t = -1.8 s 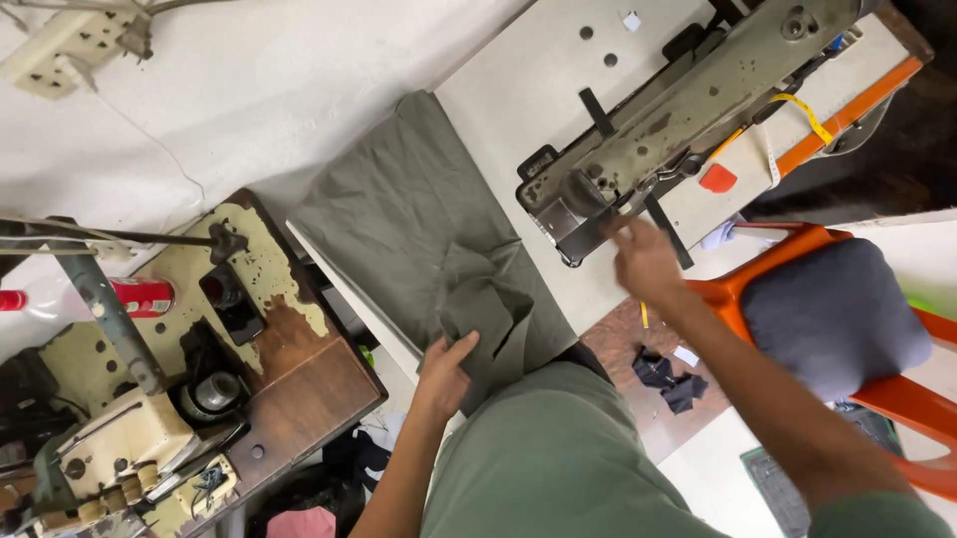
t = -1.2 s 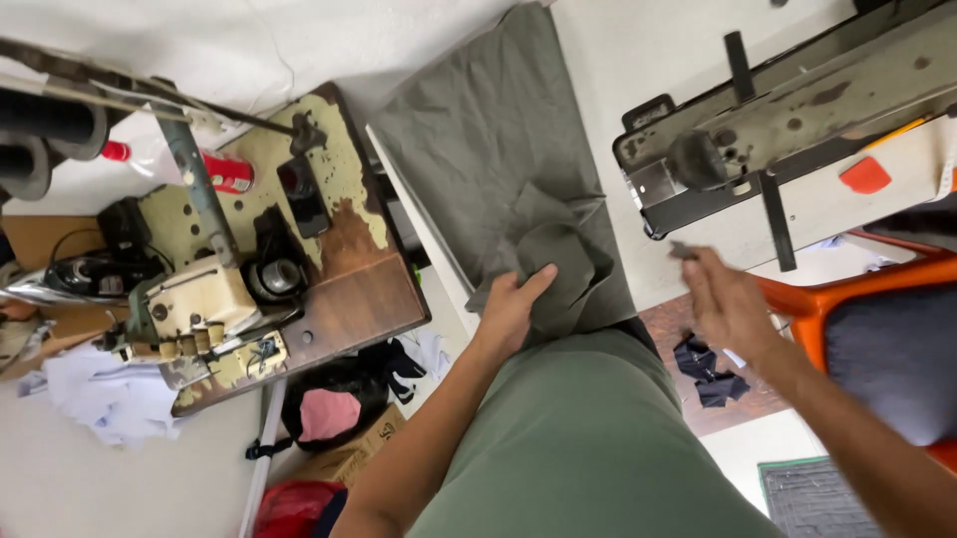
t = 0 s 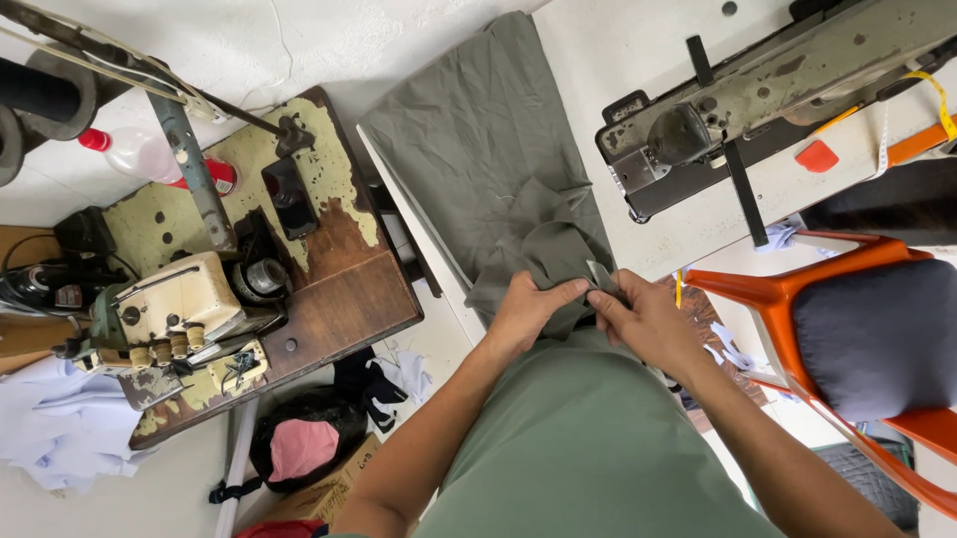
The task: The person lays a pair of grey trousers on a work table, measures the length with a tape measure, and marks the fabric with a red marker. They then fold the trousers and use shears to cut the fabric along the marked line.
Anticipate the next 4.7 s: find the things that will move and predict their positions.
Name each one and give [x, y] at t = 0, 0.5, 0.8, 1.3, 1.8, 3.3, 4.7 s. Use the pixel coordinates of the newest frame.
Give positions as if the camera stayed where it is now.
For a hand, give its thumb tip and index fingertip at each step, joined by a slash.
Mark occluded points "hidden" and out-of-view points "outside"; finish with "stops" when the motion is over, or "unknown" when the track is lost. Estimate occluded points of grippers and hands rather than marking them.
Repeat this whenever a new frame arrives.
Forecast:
grey trousers: [490, 179] [494, 166] [495, 159] [501, 146] [501, 149] [490, 183] [493, 181]
metal tailor's shears: [625, 306] [653, 317] [655, 304] [656, 274] [704, 230] [719, 167] [719, 167]
left hand: [587, 276]/[583, 267] [588, 282]/[584, 262] [580, 277]/[578, 259] [588, 262]/[583, 245] [559, 242]/[543, 247] [545, 249]/[552, 262] [482, 228]/[488, 229]
right hand: [593, 293]/[604, 316] [604, 277]/[611, 289] [601, 270]/[609, 283] [603, 249]/[610, 260] [630, 239]/[630, 236] [564, 274]/[571, 303] [595, 237]/[593, 242]

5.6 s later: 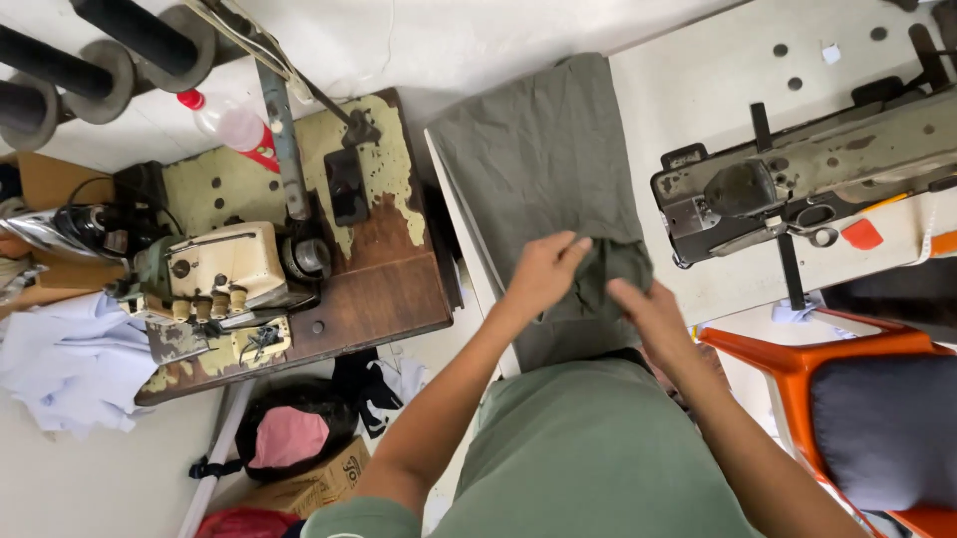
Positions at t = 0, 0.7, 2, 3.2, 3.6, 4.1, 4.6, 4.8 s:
left hand: [578, 242]/[574, 256] [562, 237]/[552, 253] [517, 225]/[523, 236] [595, 255]/[583, 266] [576, 240]/[567, 253] [597, 259]/[585, 273] [560, 205]/[543, 214] [557, 243]/[587, 264]
right hand: [602, 280]/[612, 273] [613, 266]/[632, 252] [648, 309]/[649, 327] [608, 299]/[612, 314] [602, 310]/[604, 320] [663, 272]/[648, 276] [655, 247]/[634, 246] [648, 263]/[632, 258]

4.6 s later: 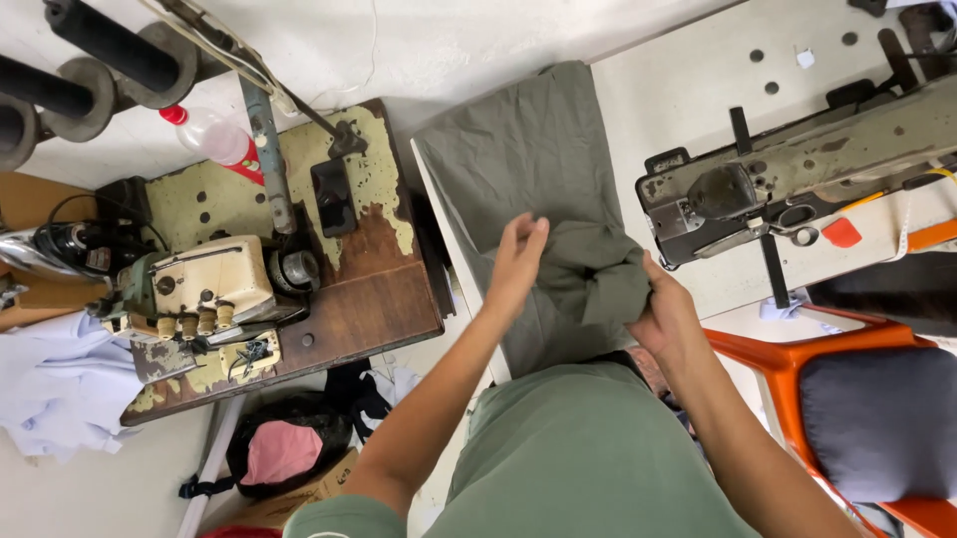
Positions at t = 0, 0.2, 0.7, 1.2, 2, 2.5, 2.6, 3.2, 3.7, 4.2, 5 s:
left hand: [546, 212]/[529, 220] [544, 249]/[575, 268] [604, 269]/[602, 227] [596, 268]/[582, 229] [564, 284]/[564, 292] [580, 288]/[580, 288] [548, 261]/[547, 267] [578, 268]/[573, 265] [578, 250]/[574, 227] [575, 249]/[574, 258] [547, 243]/[551, 238]
right hand: [641, 250]/[620, 249] [634, 265]/[619, 261] [624, 280]/[621, 280] [613, 277]/[607, 272] [583, 308]/[601, 337] [594, 298]/[608, 330] [575, 323]/[601, 345] [589, 261]/[589, 294] [593, 307]/[612, 329] [594, 280]/[605, 314] [615, 313]/[610, 317]

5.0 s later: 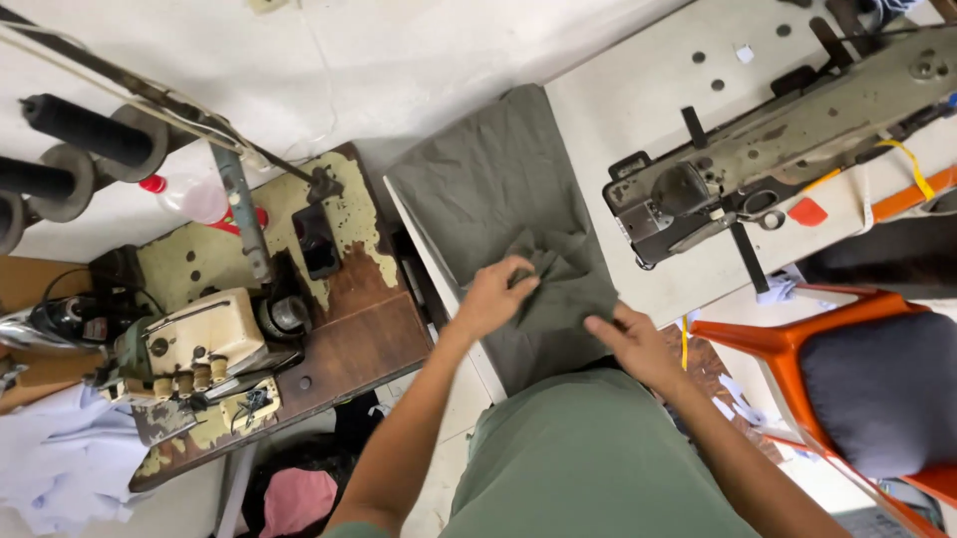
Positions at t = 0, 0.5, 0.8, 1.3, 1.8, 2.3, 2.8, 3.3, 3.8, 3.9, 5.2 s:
grey trousers: [508, 232] [508, 241] [518, 257] [546, 335] [506, 242] [504, 231] stops
metal tailor's shears: [730, 218] [730, 218] [730, 218] [730, 218] [730, 218] [727, 220] [702, 313] [639, 315] [633, 325] [633, 326] [731, 261]
left hand: [522, 262]/[525, 257] [482, 342]/[459, 337] [513, 380]/[505, 378] [548, 434]/[540, 452] [502, 254]/[483, 238] [555, 292]/[556, 281] [537, 249]/[536, 248] [578, 256]/[560, 250] [574, 264]/[573, 257] [578, 267]/[578, 260] [524, 276]/[518, 273]
right hand: [596, 322]/[593, 326] [604, 358]/[622, 346] [624, 400]/[622, 390] [705, 472]/[709, 479] [670, 273]/[670, 255] [733, 230]/[731, 224] [680, 315]/[666, 299] [623, 305]/[612, 320] [609, 318]/[614, 338] [608, 315]/[612, 337] [685, 258]/[670, 250]

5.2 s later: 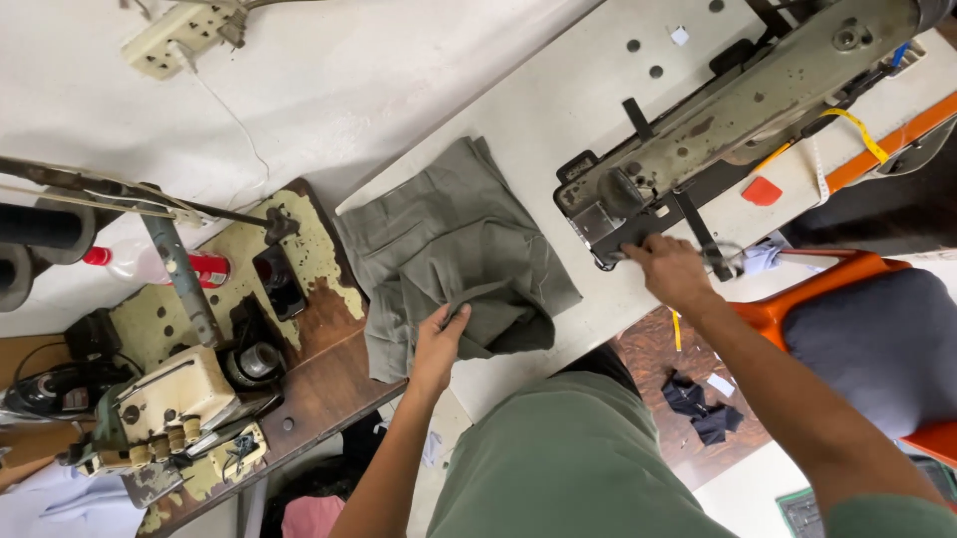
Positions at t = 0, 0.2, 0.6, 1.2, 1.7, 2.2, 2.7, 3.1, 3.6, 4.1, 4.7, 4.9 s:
grey trousers: [452, 262] [451, 259] [442, 266] stops
metal tailor's shears: [685, 259] [684, 216] [664, 218] stops
left hand: [468, 308]/[467, 302] [484, 290]/[479, 288] [513, 291]/[515, 274] [460, 299]/[467, 308] [503, 322]/[506, 336] [481, 296]/[489, 300] [494, 308]/[512, 320] [468, 307]/[474, 312] [478, 309]/[473, 298] [470, 298]/[477, 302] [444, 285]/[446, 282] [489, 304]/[489, 317]
right hand: [641, 259]/[626, 252] [637, 242]/[626, 225] [525, 305]/[534, 321] [540, 293]/[542, 311] [513, 335]/[519, 356] [519, 324]/[516, 341] [513, 329]/[518, 345] [514, 331]/[520, 351] [500, 312]/[511, 335] [523, 294]/[534, 315] [507, 312]/[514, 356] [502, 307]/[502, 349]

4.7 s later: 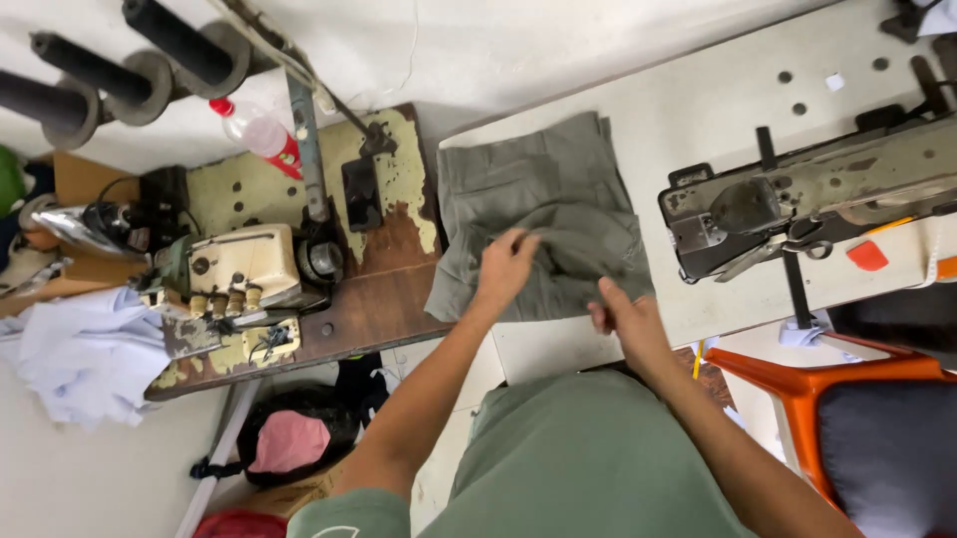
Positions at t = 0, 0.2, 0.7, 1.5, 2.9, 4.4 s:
grey trousers: [538, 221] [540, 224] [539, 223] [538, 225] [535, 229] [556, 248]
left hand: [539, 243]/[534, 242] [575, 274]/[565, 288] [565, 222]/[567, 234] [529, 258]/[533, 262] [572, 277]/[557, 289] [534, 184]/[527, 176]
right hand: [602, 282]/[595, 326] [601, 275]/[588, 316] [645, 252]/[624, 268] [566, 294]/[580, 335] [582, 286]/[592, 313] [701, 412]/[714, 411]

